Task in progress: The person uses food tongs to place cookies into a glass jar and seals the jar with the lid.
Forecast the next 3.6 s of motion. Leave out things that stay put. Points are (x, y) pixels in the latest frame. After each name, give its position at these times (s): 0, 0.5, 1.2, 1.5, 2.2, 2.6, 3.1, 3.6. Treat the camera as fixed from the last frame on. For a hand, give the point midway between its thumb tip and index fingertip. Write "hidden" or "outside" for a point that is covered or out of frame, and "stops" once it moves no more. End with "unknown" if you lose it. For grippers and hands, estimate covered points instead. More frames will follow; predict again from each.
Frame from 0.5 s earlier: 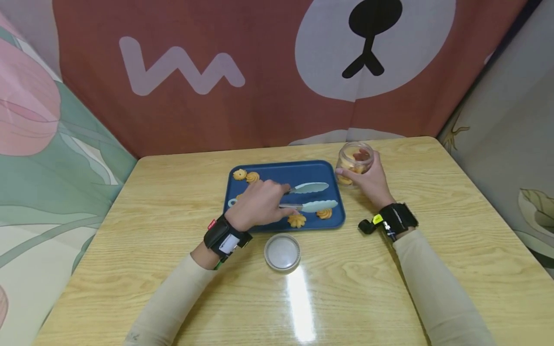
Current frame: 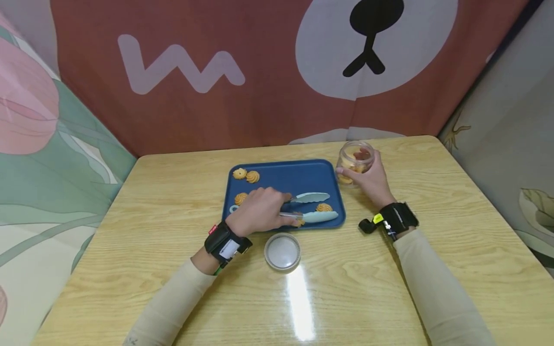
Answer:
light blue food tongs: (287, 208) (288, 208) (288, 209) (288, 208) (288, 192) (298, 179) (308, 164) (322, 153)
round swirl cookie: (324, 210) (324, 210) (325, 208) (324, 207) (328, 190) (338, 175) (349, 157) (359, 148)
left hand: (298, 213) (299, 213) (300, 212) (300, 211) (302, 196) (310, 182) (322, 166) (325, 163)

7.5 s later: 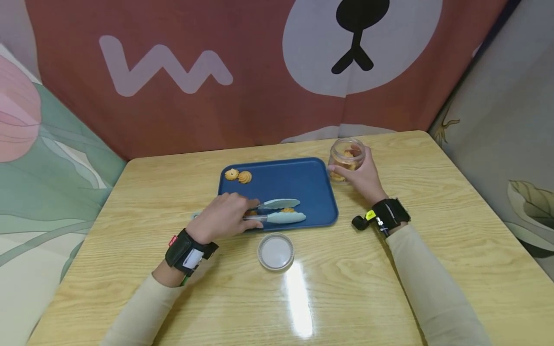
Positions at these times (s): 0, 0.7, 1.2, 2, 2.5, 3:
light blue food tongs: (252, 212) (253, 209) (258, 200) (277, 170) (301, 150) (311, 149)
flower-shaped cookie: (289, 211) (290, 209) (299, 199) (321, 168) (342, 145) hidden
left hand: (264, 217) (266, 212) (271, 203) (290, 174) (314, 151) (322, 151)

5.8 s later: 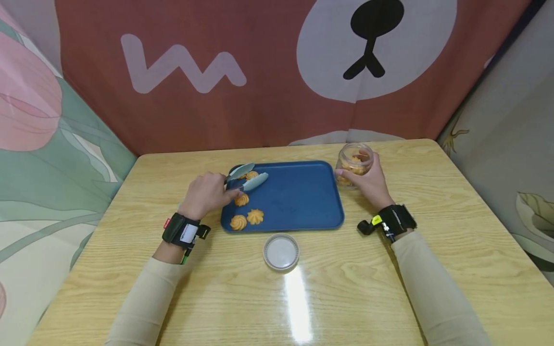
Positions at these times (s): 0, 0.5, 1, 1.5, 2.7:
light blue food tongs: (226, 186) (225, 187) (225, 187) (233, 181) (278, 157)
round swirl cookie: (252, 176) (252, 176) (253, 173) (263, 168) (313, 146)
left hand: (233, 195) (234, 194) (235, 192) (243, 188) (289, 160)

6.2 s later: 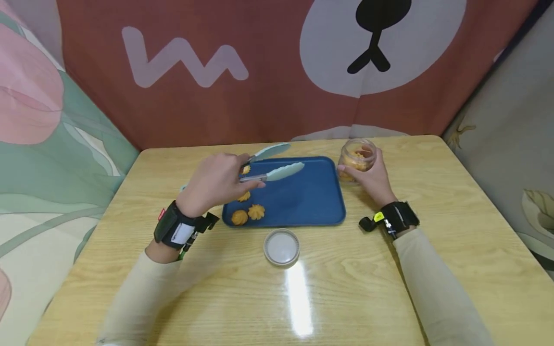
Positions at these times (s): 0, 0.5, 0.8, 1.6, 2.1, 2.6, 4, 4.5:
light blue food tongs: (247, 171) (210, 202) (205, 212) (206, 204) (218, 192) (245, 170) (302, 141) (319, 138)
flower-shaped cookie: (256, 211) (256, 211) (256, 211) (259, 201) (273, 184) (301, 161) (351, 145) (363, 145)
left hand: (258, 180) (224, 208) (221, 217) (221, 210) (232, 198) (257, 178) (311, 150) (327, 147)

